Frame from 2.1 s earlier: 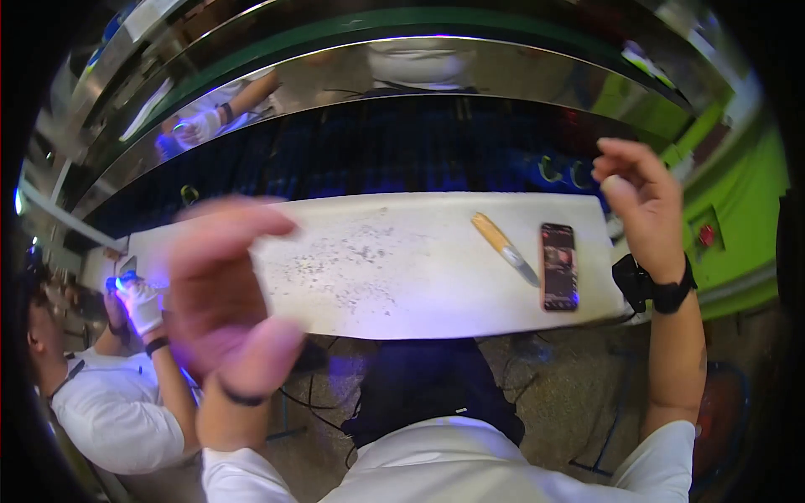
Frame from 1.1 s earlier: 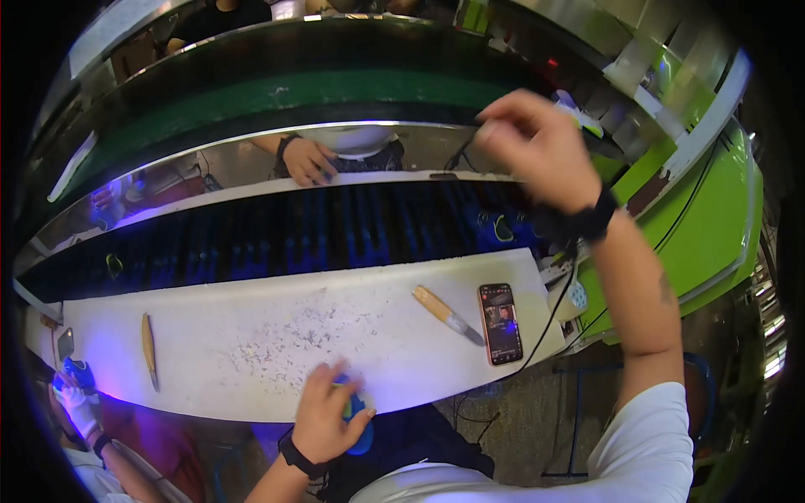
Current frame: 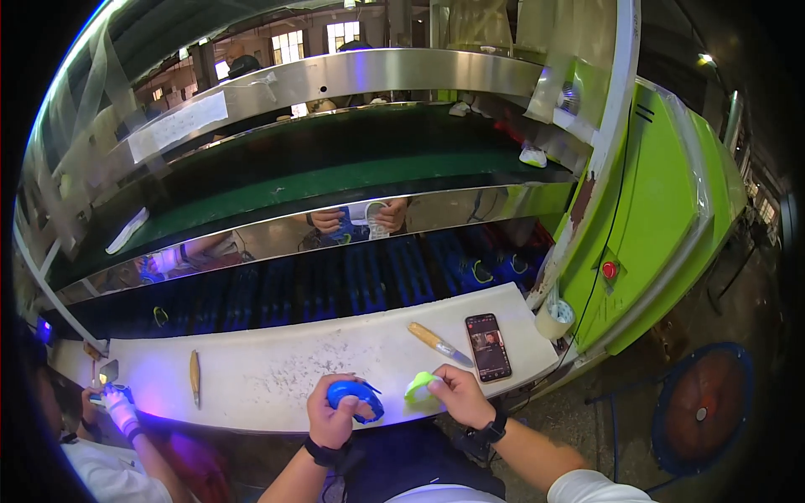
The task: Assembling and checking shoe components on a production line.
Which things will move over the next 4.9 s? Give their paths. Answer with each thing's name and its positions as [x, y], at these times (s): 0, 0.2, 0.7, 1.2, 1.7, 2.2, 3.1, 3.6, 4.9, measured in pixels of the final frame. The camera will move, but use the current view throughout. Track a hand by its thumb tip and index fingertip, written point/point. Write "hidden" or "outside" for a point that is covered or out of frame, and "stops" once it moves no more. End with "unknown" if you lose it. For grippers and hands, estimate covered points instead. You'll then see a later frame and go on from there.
blue shoe upper: [353, 399] [378, 405] [392, 403] [399, 431] [405, 430] [427, 415] [376, 424] [377, 419] [362, 377]
white and lime shoe sole: [421, 387] [416, 412] [412, 422] [411, 459] [414, 453] [433, 429] [386, 446] [378, 447] [388, 363]
left hand: [354, 392]/[350, 379] [383, 405]/[377, 389] [404, 435]/[386, 428] [407, 469]/[386, 460] [410, 459]/[390, 456] [428, 442]/[413, 430] [391, 459]/[364, 433] [389, 456]/[362, 434] [380, 399]/[361, 374]
right hand: [427, 385]/[426, 386] [419, 401]/[417, 403] [410, 422]/[416, 419] [412, 466]/[425, 447] [419, 459]/[425, 436] [444, 404]/[424, 416] [388, 452]/[403, 430] [383, 451]/[397, 430] [370, 384]/[355, 336]

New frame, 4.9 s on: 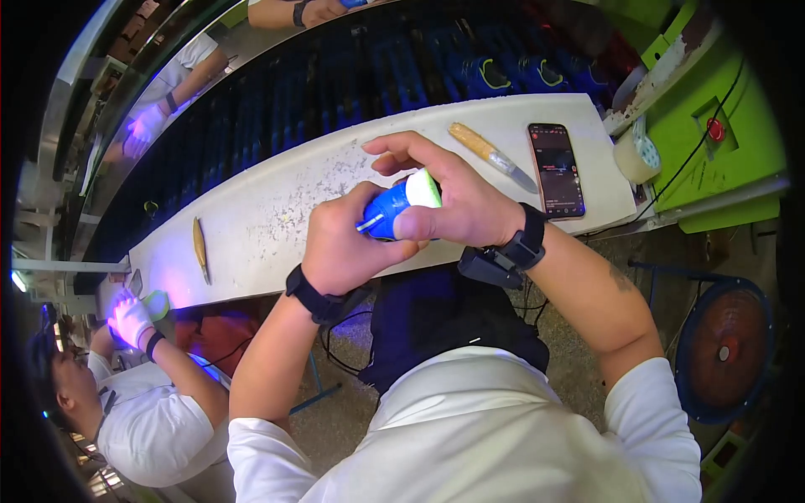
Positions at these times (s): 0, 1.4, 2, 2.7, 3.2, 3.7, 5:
blue shoe upper: [387, 211] [417, 218] [410, 215] [382, 293] [383, 273] [385, 261] [372, 268]
white and lime shoe sole: [424, 190] [433, 185] [437, 207] [398, 321] [405, 289] [394, 286] [396, 284]
left hand: [414, 243]/[386, 206] [425, 246]/[404, 213] [429, 234]/[395, 197] [383, 310]/[354, 311] [381, 289]/[348, 269] [356, 265]/[346, 262] [380, 287]/[346, 255]
right hand: [393, 229]/[370, 151] [422, 218]/[397, 172] [408, 189]/[397, 174] [388, 314]/[362, 270] [405, 286]/[397, 240] [415, 280]/[413, 258] [401, 278]/[401, 238]

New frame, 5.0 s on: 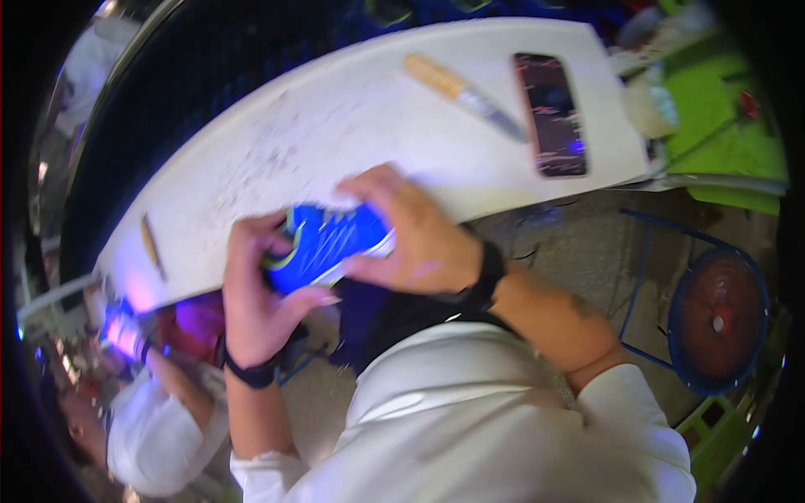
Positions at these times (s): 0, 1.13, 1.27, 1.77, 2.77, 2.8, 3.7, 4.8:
blue shoe upper: outside outside outside outside [331, 176] [330, 184] [366, 221] [416, 260]
white and lime shoe sole: hidden hidden hidden hidden hidden hidden [427, 288] [430, 336]
left hand: [327, 279]/[281, 245] [286, 228]/[259, 223] [291, 226]/[267, 220] [290, 234]/[266, 231] [304, 239]/[268, 208] [301, 243]/[265, 211] [378, 250]/[353, 193] [427, 347]/[387, 339]

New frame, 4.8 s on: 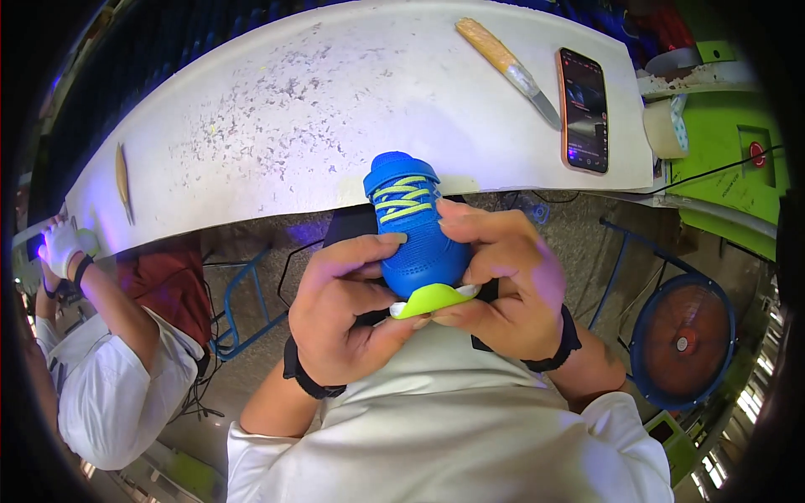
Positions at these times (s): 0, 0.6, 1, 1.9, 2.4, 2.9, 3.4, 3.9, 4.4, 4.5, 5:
blue shoe upper: [413, 224] [448, 214] [478, 196] [358, 229] [352, 231] [319, 213] [355, 135] [306, 186] [359, 169] [387, 154] [334, 216]
white and lime shoe sole: [433, 299] [462, 278] [487, 245] [385, 282] [376, 281] [354, 243] [423, 132] [370, 140] [393, 131] [415, 119] [333, 266]
left hand: [424, 313]/[384, 297] [448, 292]/[411, 282] [473, 266]/[440, 236] [399, 336]/[341, 248] [382, 303]/[334, 265] [330, 244]/[284, 230] [393, 185]/[346, 83] [348, 228]/[310, 173] [389, 212]/[334, 164] [415, 212]/[341, 154] [359, 300]/[300, 200]
right hand: [429, 318]/[465, 278] [474, 285]/[468, 230] [545, 226]/[478, 213] [392, 297]/[424, 255] [381, 275]/[420, 240] [353, 246]/[372, 210] [421, 53]/[375, 50] [321, 203]/[310, 163] [376, 179]/[332, 68] [391, 118]/[352, 50] [357, 254]/[345, 161]

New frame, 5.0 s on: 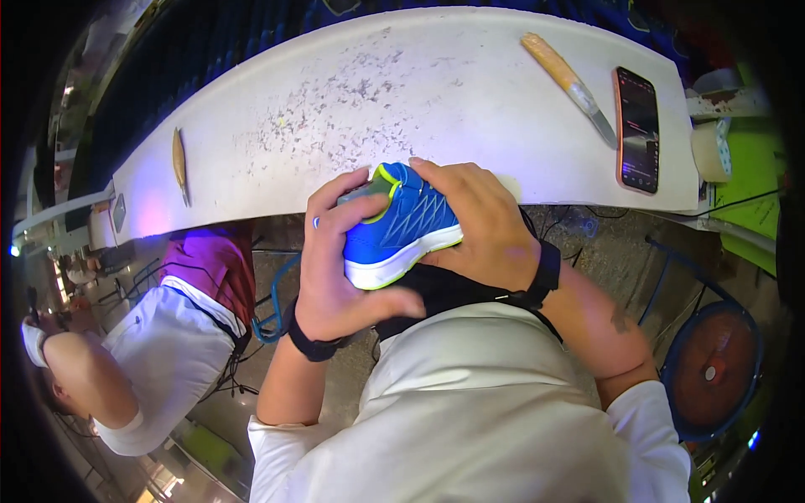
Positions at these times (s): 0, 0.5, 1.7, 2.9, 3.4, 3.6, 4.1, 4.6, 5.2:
blue shoe upper: [396, 214] [380, 207] [384, 200] [383, 177] hidden hidden hidden hidden hidden
white and lime shoe sole: [400, 260] [399, 237] [396, 238] [403, 209] hidden hidden hidden hidden hidden
blue shoe upper: [614, 15] [614, 15] [614, 15] [614, 15] [614, 15] [614, 15] [614, 15] [459, 76] [396, 163]
left hand: [422, 295]/[376, 196] [366, 242]/[348, 198] [370, 231]/[344, 198] [360, 192]/[336, 165] [360, 155]/[332, 140] [359, 156]/[337, 145] [348, 178]/[331, 170] [377, 189]/[324, 129] [380, 203]/[346, 169]
right hand: [420, 252]/[418, 163] [428, 239]/[434, 205] [417, 239]/[438, 219] [436, 226]/[426, 156] unknown

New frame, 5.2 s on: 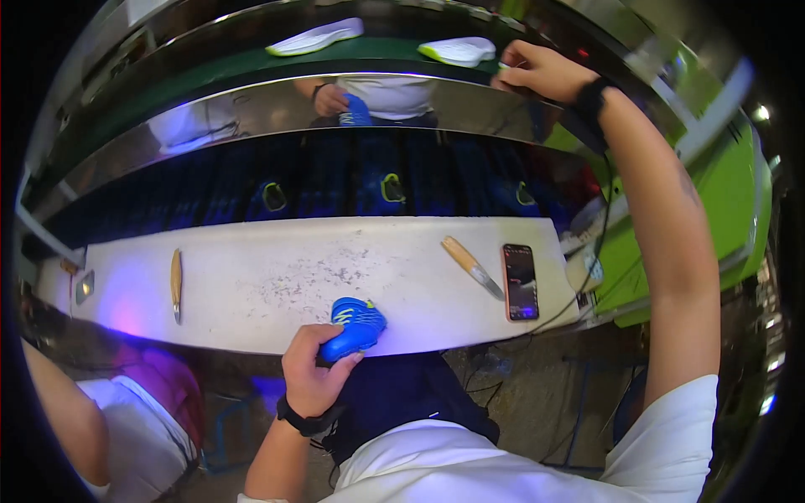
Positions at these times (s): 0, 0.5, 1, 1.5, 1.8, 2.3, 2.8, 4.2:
blue shoe upper: [353, 329] [372, 318] [409, 323] [430, 329] [430, 340] [421, 364] [427, 362] [403, 362]
white and lime shoe sole: hidden [534, 66] [457, 319] [446, 364] [453, 374] [438, 403] [443, 398] [409, 391]
left hand: [354, 352]/[336, 329] [385, 324]/[365, 300] [405, 338]/[379, 302] [426, 374]/[401, 359] [444, 391]/[425, 376] [432, 413]/[410, 401] [437, 402]/[416, 398] [419, 409]/[387, 374]
right hand: [503, 71]/[501, 60] [560, 55]/[557, 61] [457, 319]/[456, 313] [444, 370]/[446, 362] [452, 385]/[461, 365] [439, 412]/[458, 390] [446, 402]/[456, 376] [419, 399]/[428, 366]

